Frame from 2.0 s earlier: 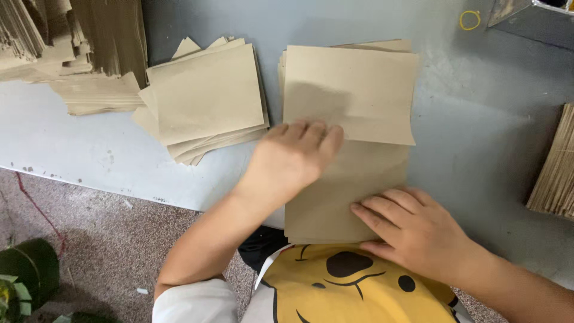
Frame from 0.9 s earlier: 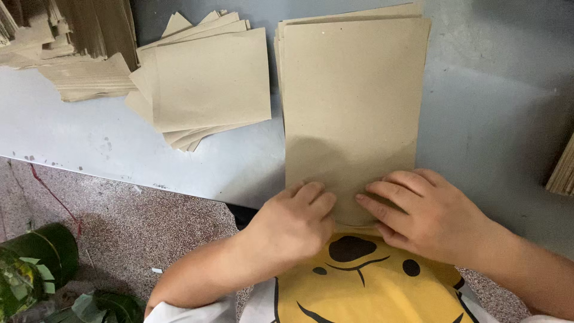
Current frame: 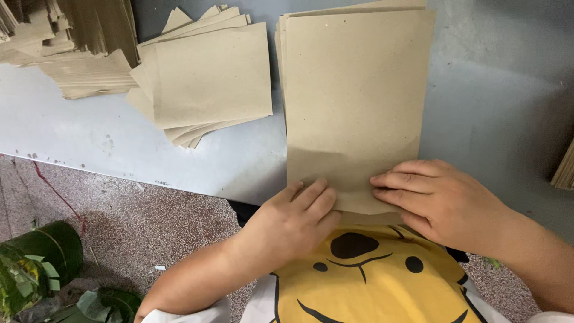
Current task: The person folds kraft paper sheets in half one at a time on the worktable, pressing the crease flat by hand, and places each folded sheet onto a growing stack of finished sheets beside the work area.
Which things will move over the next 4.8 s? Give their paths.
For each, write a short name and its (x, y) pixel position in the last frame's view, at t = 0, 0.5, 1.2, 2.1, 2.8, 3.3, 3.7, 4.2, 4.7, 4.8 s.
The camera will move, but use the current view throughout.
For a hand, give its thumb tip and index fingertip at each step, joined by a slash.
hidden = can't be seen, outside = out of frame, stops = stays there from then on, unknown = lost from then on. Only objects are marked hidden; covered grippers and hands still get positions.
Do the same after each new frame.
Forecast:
kraft paper sheet: (356, 114) (353, 112) (357, 96) (354, 73) (273, 64) (202, 76) stops
left hand: (322, 228)/(329, 211) (307, 215)/(312, 206) (295, 127)/(292, 122) (313, 126)/(290, 78) (224, 113)/(232, 89) (313, 220)/(313, 209) (321, 223)/(320, 212) (317, 221)/(323, 210) (306, 217)/(311, 208) (307, 213)/(313, 205)
right hand: (399, 218)/(374, 193) (385, 227)/(373, 192) (406, 139)/(418, 116) (352, 178)/(345, 120) (370, 220)/(366, 197) (376, 228)/(369, 194) (384, 225)/(376, 196) (383, 234)/(370, 195) stops

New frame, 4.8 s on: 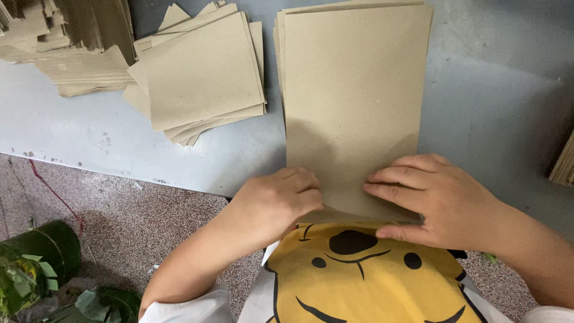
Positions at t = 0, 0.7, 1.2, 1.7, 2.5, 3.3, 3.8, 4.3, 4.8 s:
kraft paper sheet: (353, 111) (359, 110) (354, 68) (354, 68) (345, 72) (192, 69) stops
kraft paper sheet: hidden (350, 177) (350, 177) (350, 177) (350, 177) (353, 114) (352, 110) (350, 69) (350, 71)
left hand: (305, 210)/(312, 202) (303, 126)/(287, 122) (297, 72)/(277, 52) (331, 111)/(289, 51) (294, 127)/(310, 106) (315, 229)/(320, 199) (291, 155)/(293, 147) (304, 92)/(294, 60) (324, 122)/(295, 71)
right hand: (377, 232)/(366, 189) (407, 140)/(422, 103) (399, 74)/(434, 19) (336, 180)/(335, 134) (366, 221)/(363, 191) (379, 213)/(382, 206) (409, 174)/(414, 143) (404, 102)/(436, 50) (335, 160)/(339, 131)

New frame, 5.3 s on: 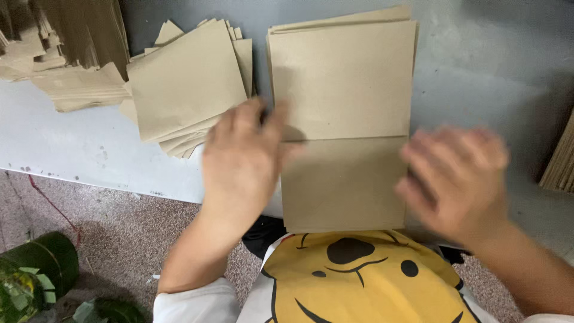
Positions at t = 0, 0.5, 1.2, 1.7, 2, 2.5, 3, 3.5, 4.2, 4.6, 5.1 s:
kraft paper sheet: (343, 82) (264, 70) (187, 83) stops
kraft paper sheet: (343, 184) (343, 184) (343, 184) (348, 122) (349, 120) (349, 123) (347, 122) (346, 122) (348, 118) stops
left hand: (295, 151)/(287, 108) (228, 124)/(234, 100) (319, 236)/(319, 213) (307, 224)/(310, 214) (321, 221)/(310, 207) (327, 240)/(330, 208) (331, 236)/(336, 203) (322, 221)/(336, 200) (320, 217)/(318, 211) (325, 230)/(321, 212) (324, 225)/(322, 204)
right hand: (397, 184)/(400, 155) (364, 227)/(357, 195) (384, 228)/(376, 216) (389, 229)/(380, 210) (389, 222)/(373, 202) (402, 213)/(372, 201) (390, 239)/(373, 203) (392, 233)/(368, 199) (402, 208)/(391, 194) (389, 213)/(386, 188) (393, 217)/(382, 188)

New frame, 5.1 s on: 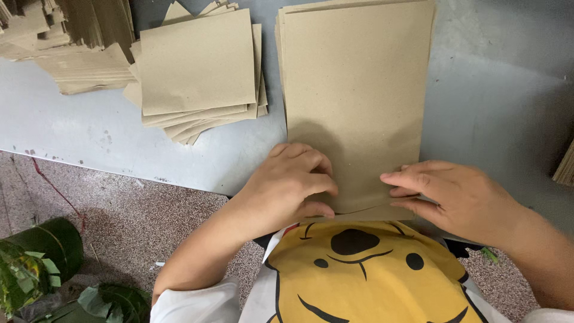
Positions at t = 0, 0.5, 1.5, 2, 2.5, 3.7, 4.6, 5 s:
kraft paper sheet: (356, 108) (354, 110) (359, 68) (357, 69) (290, 66) (203, 66) stops
kraft paper sheet: hidden hidden (352, 172) (352, 172) (352, 172) (352, 172) (357, 106) (357, 69)
left hand: (327, 216)/(327, 195) (292, 179)/(304, 163) (332, 111)/(308, 70) (308, 122)/(286, 64) (240, 107)/(250, 91) (319, 213)/(325, 200) (300, 228)/(320, 146) (315, 92)/(285, 46)
right hand: (397, 210)/(387, 180) (395, 254)/(375, 186) (400, 100)/(424, 47) (398, 173)/(414, 113) (372, 220)/(371, 187) (383, 229)/(367, 189) (417, 172)/(404, 160) (402, 103)/(442, 51)

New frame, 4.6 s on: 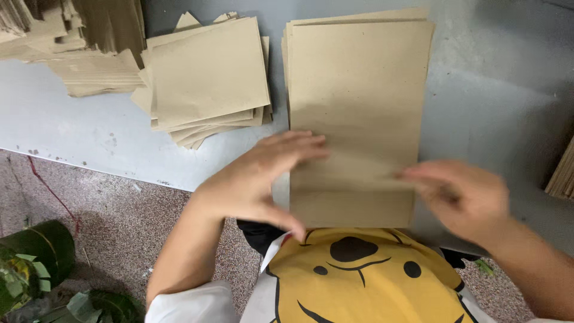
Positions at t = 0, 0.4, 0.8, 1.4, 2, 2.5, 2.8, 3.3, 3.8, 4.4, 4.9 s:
kraft paper sheet: (357, 117) (358, 81) (358, 83) (358, 82) (347, 84) (210, 77) stops
kraft paper sheet: (352, 211) (352, 211) (352, 211) (352, 211) (352, 211) (361, 115) (361, 114) (360, 118) stops
left hand: (300, 234)/(320, 154) (317, 102)/(289, 57) (321, 98)/(315, 77) (294, 138)/(273, 85) (311, 141)/(327, 119) (245, 148)/(249, 130) (331, 222)/(327, 205) (321, 235)/(325, 200) (312, 231)/(326, 195) (311, 232)/(323, 197) (310, 235)/(323, 200)
right hand: (414, 182)/(402, 170) (401, 115)/(439, 67) (399, 112)/(432, 64) (403, 184)/(417, 135) (372, 229)/(364, 200) (386, 217)/(372, 203) (377, 215)/(362, 193) (377, 235)/(363, 202) (382, 236)/(365, 206) (385, 239)/(370, 209) (386, 236)/(371, 213)

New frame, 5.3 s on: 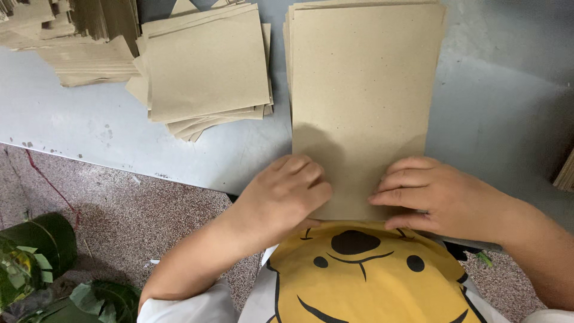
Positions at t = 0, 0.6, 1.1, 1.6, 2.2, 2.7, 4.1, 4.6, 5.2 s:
kraft paper sheet: (362, 109) (362, 109) (362, 110) (361, 109) (360, 107) (351, 105) (393, 179) (216, 68) (214, 69)
left hand: (314, 224)/(324, 196) (312, 212)/(315, 194) (318, 222)/(328, 194) (314, 223)/(319, 192) (301, 183)/(313, 170) (345, 148)/(333, 114) (313, 194)/(308, 189) (227, 110)/(222, 94) (332, 211)/(342, 189)
right hand: (388, 231)/(373, 202) (403, 226)/(384, 197) (414, 216)/(383, 192) (413, 224)/(406, 205) (403, 230)/(398, 184) (393, 150)/(400, 125) (468, 132)/(474, 134) (368, 215)/(363, 190) (369, 220)/(364, 189)

